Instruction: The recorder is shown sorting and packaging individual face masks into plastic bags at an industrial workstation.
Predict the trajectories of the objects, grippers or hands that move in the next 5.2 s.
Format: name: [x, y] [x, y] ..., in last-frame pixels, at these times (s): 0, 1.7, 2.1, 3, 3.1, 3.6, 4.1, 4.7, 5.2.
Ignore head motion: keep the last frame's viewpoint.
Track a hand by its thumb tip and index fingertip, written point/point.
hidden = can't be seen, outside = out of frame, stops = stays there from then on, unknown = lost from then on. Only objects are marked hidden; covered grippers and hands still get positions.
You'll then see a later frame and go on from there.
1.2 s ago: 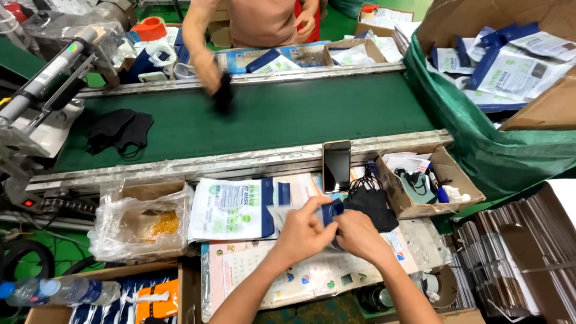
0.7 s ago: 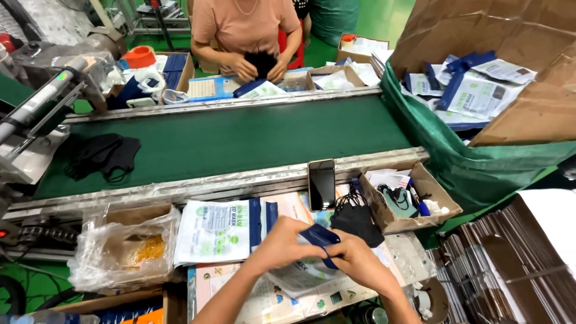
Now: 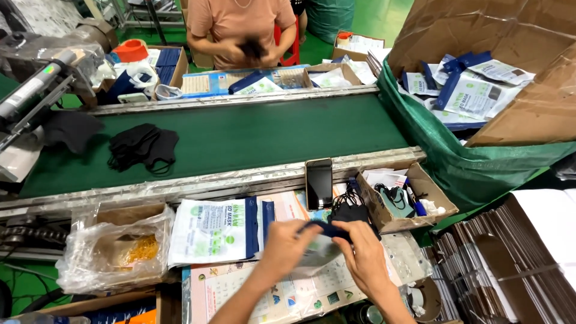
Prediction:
stack of black face masks: [144, 147] [275, 184] [316, 239] [312, 251] [312, 252] [332, 235] [318, 264] [323, 300] [319, 245]
left hand: [317, 233]/[318, 230] [255, 200]/[262, 204] [300, 246]/[302, 227] [295, 260]/[306, 245] [292, 260]/[306, 243] [315, 282]/[308, 238] [324, 284]/[304, 245] [311, 296]/[332, 282] [253, 225]/[251, 227]
right hand: [335, 238]/[337, 224] [356, 304]/[378, 174] [326, 237]/[325, 199] [326, 244]/[334, 219] [330, 248]/[337, 222] [344, 240]/[354, 223] [322, 284]/[324, 254] [320, 297]/[307, 256] [317, 263]/[322, 246]

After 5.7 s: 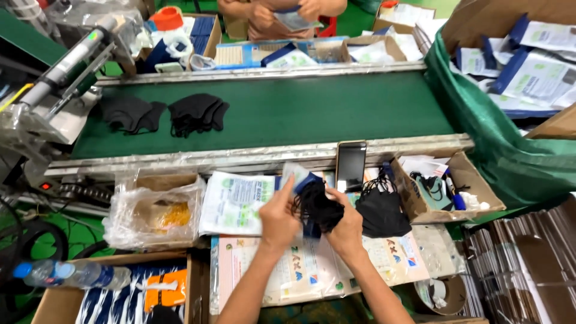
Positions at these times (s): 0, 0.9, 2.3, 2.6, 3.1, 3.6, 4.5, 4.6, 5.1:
white and blue plastic mask bag: [297, 184] [327, 246] hidden hidden hidden hidden hidden hidden hidden
stack of black face masks: [133, 114] [133, 114] [133, 114] [133, 114] [133, 114] [133, 114] [133, 114] [133, 114] [225, 111]
left hand: [294, 197]/[291, 179] [341, 236]/[345, 218] [288, 222]/[283, 195] [292, 218]/[286, 194] [287, 211]/[278, 188] [267, 170]/[255, 145] [244, 129]/[228, 105] [238, 122]/[215, 90] [225, 126]/[220, 112]
right hand: [319, 213]/[328, 193] [354, 238]/[349, 233] [453, 167]/[431, 166] [335, 210]/[331, 204] [296, 212]/[294, 203] [309, 204]/[307, 200] [308, 210]/[306, 205] [310, 207]/[307, 205] [315, 197]/[315, 189]

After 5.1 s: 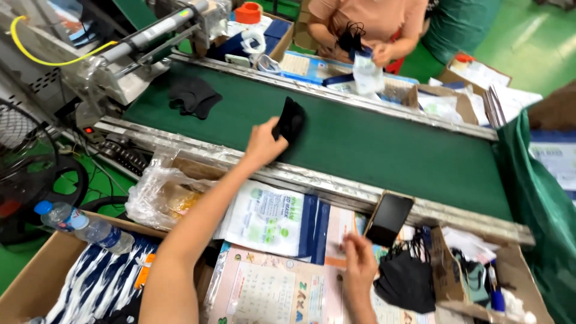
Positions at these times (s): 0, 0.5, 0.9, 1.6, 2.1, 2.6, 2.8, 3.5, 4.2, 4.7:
stack of black face masks: [290, 124] [374, 294] [389, 285] [360, 319] outside outside [366, 309] [373, 284] [354, 281] [391, 310]
white and blue plastic mask bag: [268, 219] [268, 219] [268, 219] [268, 219] [268, 219] [268, 219] [268, 219] [265, 214] [308, 245] [344, 315]
left hand: [285, 139]/[284, 124] [331, 267]/[343, 239] outside/[358, 273] outside/[353, 285] outside/[365, 279] outside/[384, 323] [346, 292]/[367, 277] [303, 213]/[300, 215] [343, 261]/[351, 227] [372, 322]/[389, 265]
right hand: [349, 242]/[351, 233] [386, 292]/[386, 265] [401, 296]/[410, 288] outside/[366, 302] outside/[366, 302] [357, 319]/[372, 280] [345, 314]/[355, 298] [357, 293]/[363, 280] [358, 283]/[369, 266] [367, 309]/[378, 304]

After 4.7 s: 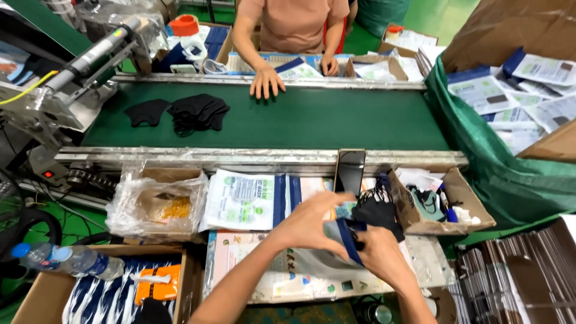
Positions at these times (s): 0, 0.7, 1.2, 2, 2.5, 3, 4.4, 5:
white and blue plastic mask bag: [322, 249] [349, 246] [343, 235] hidden hidden hidden hidden hidden
stack of black face masks: [147, 112] [147, 112] [147, 112] [147, 112] [147, 112] [147, 112] [147, 112] [189, 106]
left hand: [344, 245]/[344, 195] [363, 245]/[364, 237] [337, 216]/[340, 226] [288, 218]/[279, 196] [289, 215]/[280, 195] [282, 188]/[264, 162] [258, 134]/[244, 118] [214, 118]/[189, 96]
right hand: [345, 247]/[353, 241] [372, 245]/[373, 237] [376, 240]/[378, 235] [381, 202]/[372, 204] [314, 225]/[308, 222] [319, 229]/[311, 225] [318, 231]/[313, 226] [314, 227]/[313, 223]

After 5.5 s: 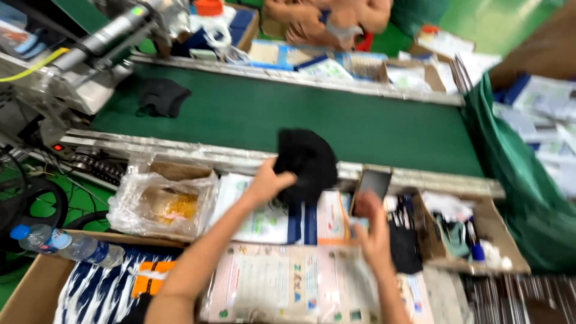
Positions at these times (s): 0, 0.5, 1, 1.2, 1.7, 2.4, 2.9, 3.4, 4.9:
stack of black face masks: [306, 165] outside [356, 252] [353, 282] [354, 296] [354, 267] [361, 257] [356, 255] hidden
white and blue plastic mask bag: [259, 214] [259, 214] [259, 214] [259, 214] [259, 214] [259, 214] [257, 213] [258, 214] [373, 290]
left hand: [293, 175]/[292, 165] [310, 234]/[318, 219] [349, 277]/[342, 257] [347, 296]/[336, 258] [350, 304]/[348, 276] [325, 234]/[322, 224] [294, 204]/[289, 204] [300, 218]/[299, 215] [373, 279]/[375, 267]
right hand: [354, 223]/[365, 197] [394, 262]/[401, 233] [371, 268]/[387, 253] [361, 291]/[396, 257] [348, 301]/[356, 270] [340, 283]/[346, 270] [347, 264]/[354, 252] [342, 261]/[346, 248] [387, 286]/[385, 272]

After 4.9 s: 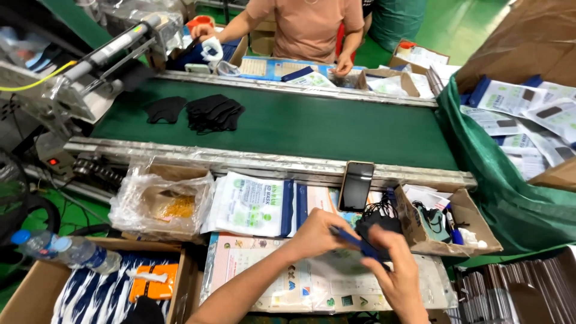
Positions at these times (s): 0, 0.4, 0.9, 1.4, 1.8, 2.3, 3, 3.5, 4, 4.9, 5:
white and blue plastic mask bag: [356, 252] [356, 250] [368, 238] [351, 207] [468, 115] hidden hidden hidden hidden hidden hidden
stack of black face masks: [214, 113] [214, 113] [214, 113] [214, 113] [214, 113] [266, 116] [403, 213] [337, 255] [335, 263] [353, 239] [351, 238]
left hand: [357, 248]/[358, 238] [365, 243]/[360, 241] [371, 234]/[370, 229] [362, 203]/[366, 197] [279, 123]/[255, 89] [256, 131]/[255, 124] [323, 232]/[319, 209] [330, 269]/[330, 245] [327, 283]/[331, 259] [291, 199]/[286, 197] [289, 199]/[284, 199]
right hand: [369, 253]/[366, 239] [376, 249]/[378, 247] [383, 238]/[384, 235] [387, 222]/[389, 216] [491, 175]/[488, 177] [419, 193]/[413, 185] [401, 222]/[410, 208] [351, 270]/[371, 231] [330, 279]/[333, 248] [340, 251]/[344, 242] [338, 251]/[342, 242]

